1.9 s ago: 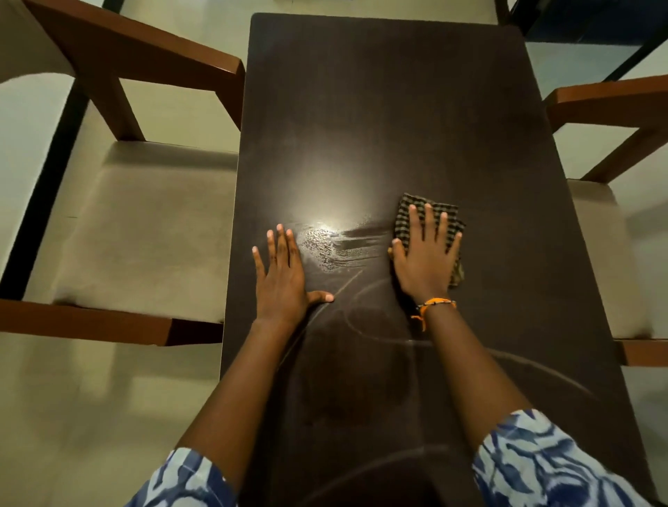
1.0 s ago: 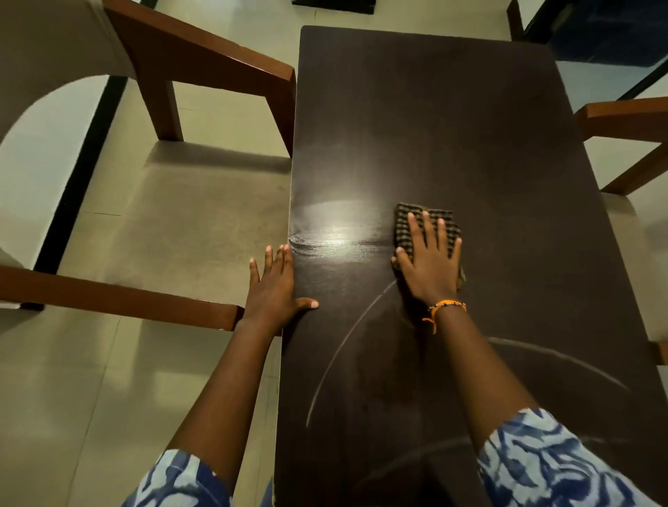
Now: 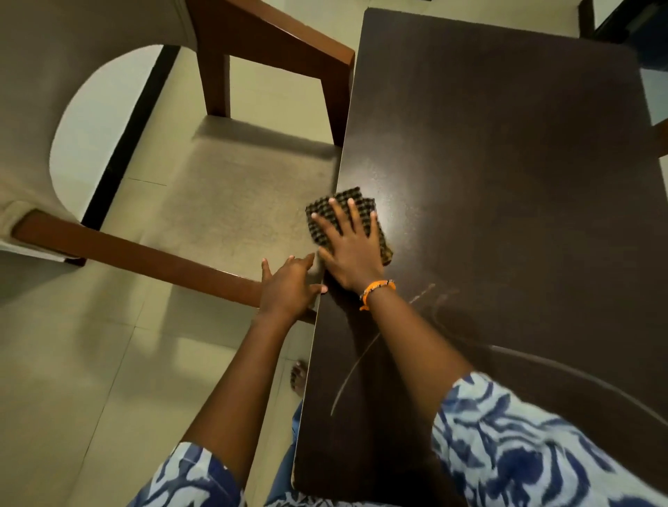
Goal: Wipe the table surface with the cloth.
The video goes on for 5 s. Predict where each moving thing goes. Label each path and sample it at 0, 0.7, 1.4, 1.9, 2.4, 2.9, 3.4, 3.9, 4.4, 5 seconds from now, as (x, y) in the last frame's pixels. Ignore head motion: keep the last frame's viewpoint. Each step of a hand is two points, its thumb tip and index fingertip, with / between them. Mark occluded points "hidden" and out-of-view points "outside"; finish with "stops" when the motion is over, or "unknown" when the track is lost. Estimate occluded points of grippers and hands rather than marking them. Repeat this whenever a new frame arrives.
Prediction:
dark checkered cloth: (348, 226) (532, 270) (409, 258) (618, 315) (513, 287) outside (566, 258) outside outside (553, 306)
left hand: (323, 280)/(315, 249) (369, 312)/(330, 241) (393, 315)/(362, 247) (490, 333)/(479, 278) (499, 330)/(482, 285) (574, 351)/(553, 290) (571, 342)/(541, 283) (612, 377)/(588, 301) (610, 385)/(587, 304) (540, 382)/(514, 309)
right hand: (318, 247)/(316, 213) (498, 275)/(515, 242) (384, 274)/(384, 238) (586, 310)/(606, 282) (488, 302)/(487, 267) outside (538, 267)/(535, 237) (656, 268)/(665, 242) (641, 385)/(655, 350) (522, 310)/(527, 275)

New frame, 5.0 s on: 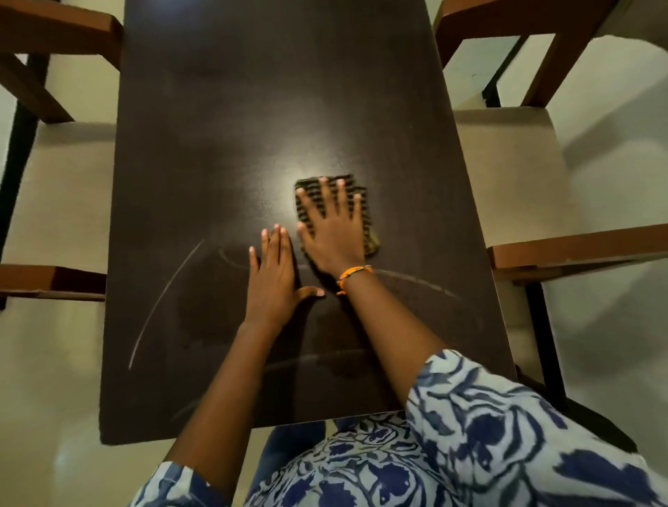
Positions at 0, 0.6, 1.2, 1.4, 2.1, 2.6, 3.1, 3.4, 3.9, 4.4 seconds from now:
dark checkered cloth: (333, 214) (460, 229) (368, 261) (453, 265) (284, 275) (379, 280) (200, 263) (269, 245) (210, 240) (190, 234)
left hand: (324, 287)/(282, 226) (336, 299)/(304, 236) (332, 300)/(303, 237) (336, 303)/(303, 238) (262, 318)/(229, 251) (218, 341)/(178, 264) (199, 337)/(148, 278) (172, 310)/(121, 260) (116, 292)/(96, 259) (104, 303)/(108, 277)
right hand: (301, 225)/(302, 191) (434, 232)/(442, 199) (344, 275)/(341, 240) (427, 266)/(432, 233) (257, 295)/(253, 258) (349, 279)/(361, 245) (170, 278)/(168, 242) (248, 260)/(240, 223) (179, 250)/(184, 214) (169, 255)/(160, 223)

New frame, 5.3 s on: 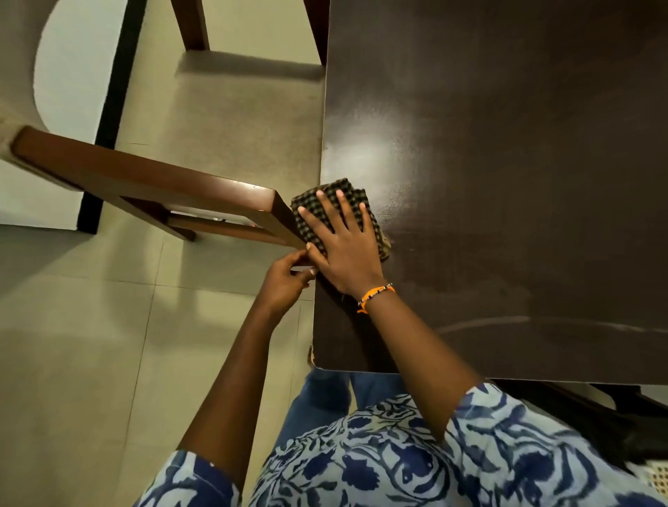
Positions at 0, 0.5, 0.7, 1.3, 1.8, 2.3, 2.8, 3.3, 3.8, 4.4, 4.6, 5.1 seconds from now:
dark checkered cloth: (337, 220) (515, 229) (489, 236) (374, 248) (499, 263) (348, 268) (517, 287) (350, 273) (589, 296) (543, 268) (629, 268) outside
left hand: (316, 265)/(318, 247) (319, 260)/(321, 247) (318, 261)/(322, 248) (316, 275)/(320, 260) (316, 280)/(321, 262) (307, 301)/(314, 281) (316, 298)/(319, 281) (316, 300)/(316, 283) (453, 325)/(452, 279) (537, 345)/(518, 265) (582, 361)/(569, 277) (611, 380)/(616, 293)
right hand: (310, 244)/(304, 207) (480, 233)/(494, 198) (450, 235)/(471, 201) (348, 271)/(345, 231) (456, 263)/(479, 228) (323, 297)/(316, 257) (477, 285)/(506, 253) (322, 299)/(319, 258) (552, 301)/(572, 262) (511, 286)/(511, 249) (593, 280)/(599, 242) (666, 265)/outside

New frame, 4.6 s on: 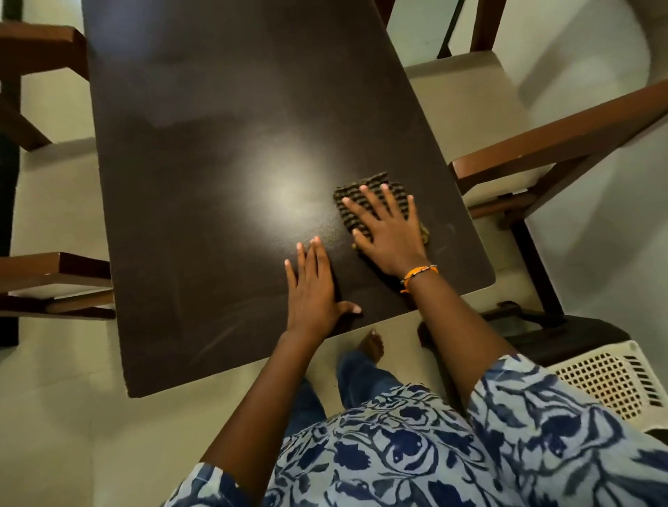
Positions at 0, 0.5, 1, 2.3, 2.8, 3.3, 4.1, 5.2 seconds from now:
dark checkered cloth: (377, 211) (436, 183) (463, 241) (319, 279) (476, 256) (350, 303) (312, 308) (241, 318)
left hand: (359, 304)/(315, 237) (393, 311)/(363, 236) (396, 309)/(372, 233) (319, 350)/(281, 279) (321, 343)/(290, 275) (318, 338)/(279, 278) (188, 379)/(113, 338) (183, 378)/(111, 337)
right hand: (355, 232)/(347, 198) (411, 197)/(414, 164) (437, 251)/(437, 219) (297, 300)/(288, 266) (454, 266)/(459, 230) (319, 320)/(320, 280) (285, 328)/(291, 288) (214, 330)/(215, 289)

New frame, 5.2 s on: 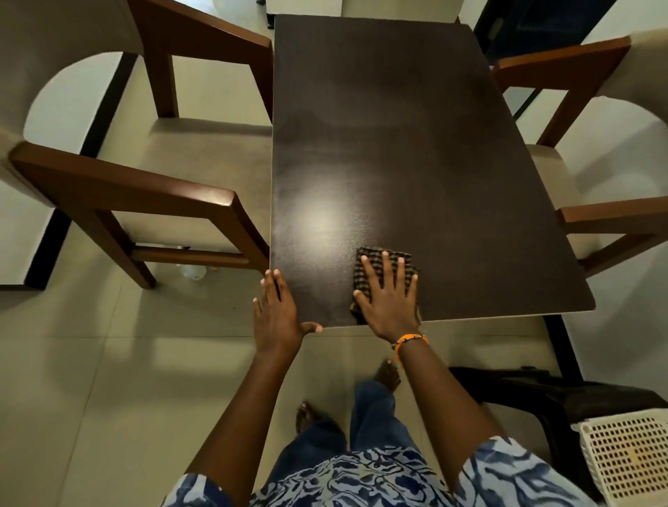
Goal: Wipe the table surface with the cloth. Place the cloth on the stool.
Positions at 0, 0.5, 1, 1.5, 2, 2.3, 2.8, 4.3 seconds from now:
dark checkered cloth: (384, 283) (358, 285) (316, 266) (283, 290) (391, 293) (429, 290) (379, 297) (623, 318)
left hand: (322, 323)/(272, 269) (295, 322)/(266, 274) (288, 323)/(262, 279) (255, 330)/(250, 302) (301, 321)/(289, 280) (311, 320)/(297, 277) (352, 322)/(346, 277) (621, 284)/(599, 282)
right hand: (356, 288)/(366, 253) (341, 303)/(337, 265) (292, 281)/(291, 245) (263, 316)/(251, 281) (378, 315)/(372, 278) (403, 301)/(418, 268) (364, 329)/(356, 286) (645, 306)/(606, 298)

